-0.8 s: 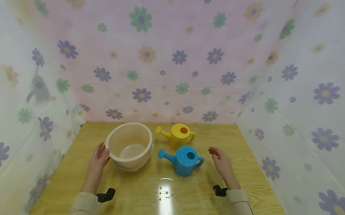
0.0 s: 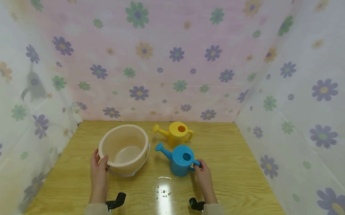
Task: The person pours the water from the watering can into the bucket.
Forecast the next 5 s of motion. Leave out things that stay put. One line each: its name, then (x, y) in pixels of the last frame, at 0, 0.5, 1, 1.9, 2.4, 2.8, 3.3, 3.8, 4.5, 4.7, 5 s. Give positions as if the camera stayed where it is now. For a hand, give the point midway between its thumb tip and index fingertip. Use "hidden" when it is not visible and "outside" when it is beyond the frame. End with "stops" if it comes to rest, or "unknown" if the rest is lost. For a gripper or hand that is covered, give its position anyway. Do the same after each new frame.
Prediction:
blue watering can: (182, 161) (180, 162) (180, 162) (183, 167) (187, 162) (190, 160) (186, 160) (178, 160) (174, 162) stops
beige plastic bucket: (124, 150) (122, 154) (122, 153) (124, 157) (124, 157) (125, 157) stops
left hand: (103, 151) (103, 154) (102, 156) (103, 158) (104, 158) (104, 157) (105, 155) stops
right hand: (198, 163) (194, 172) (191, 173) (198, 175) (202, 173) (206, 173) (203, 171) (195, 170) stops

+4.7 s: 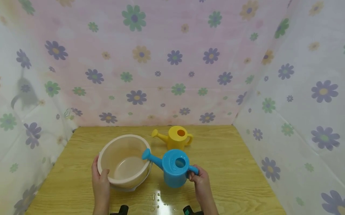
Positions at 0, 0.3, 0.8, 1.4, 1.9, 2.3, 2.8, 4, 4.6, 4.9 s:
right hand: (194, 177) (195, 175) (194, 171) (195, 167) (190, 164) (189, 170) (188, 172) (185, 163) stops

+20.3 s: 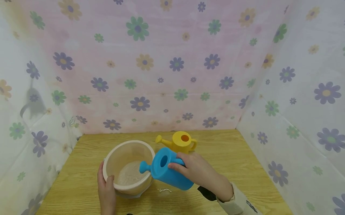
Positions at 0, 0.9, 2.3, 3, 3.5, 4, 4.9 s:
blue watering can: (171, 169) (171, 169) (167, 166) (160, 162) (156, 160) (151, 159) (150, 159)
right hand: (178, 168) (178, 168) (173, 165) (164, 159) (160, 155) (155, 154) (152, 154)

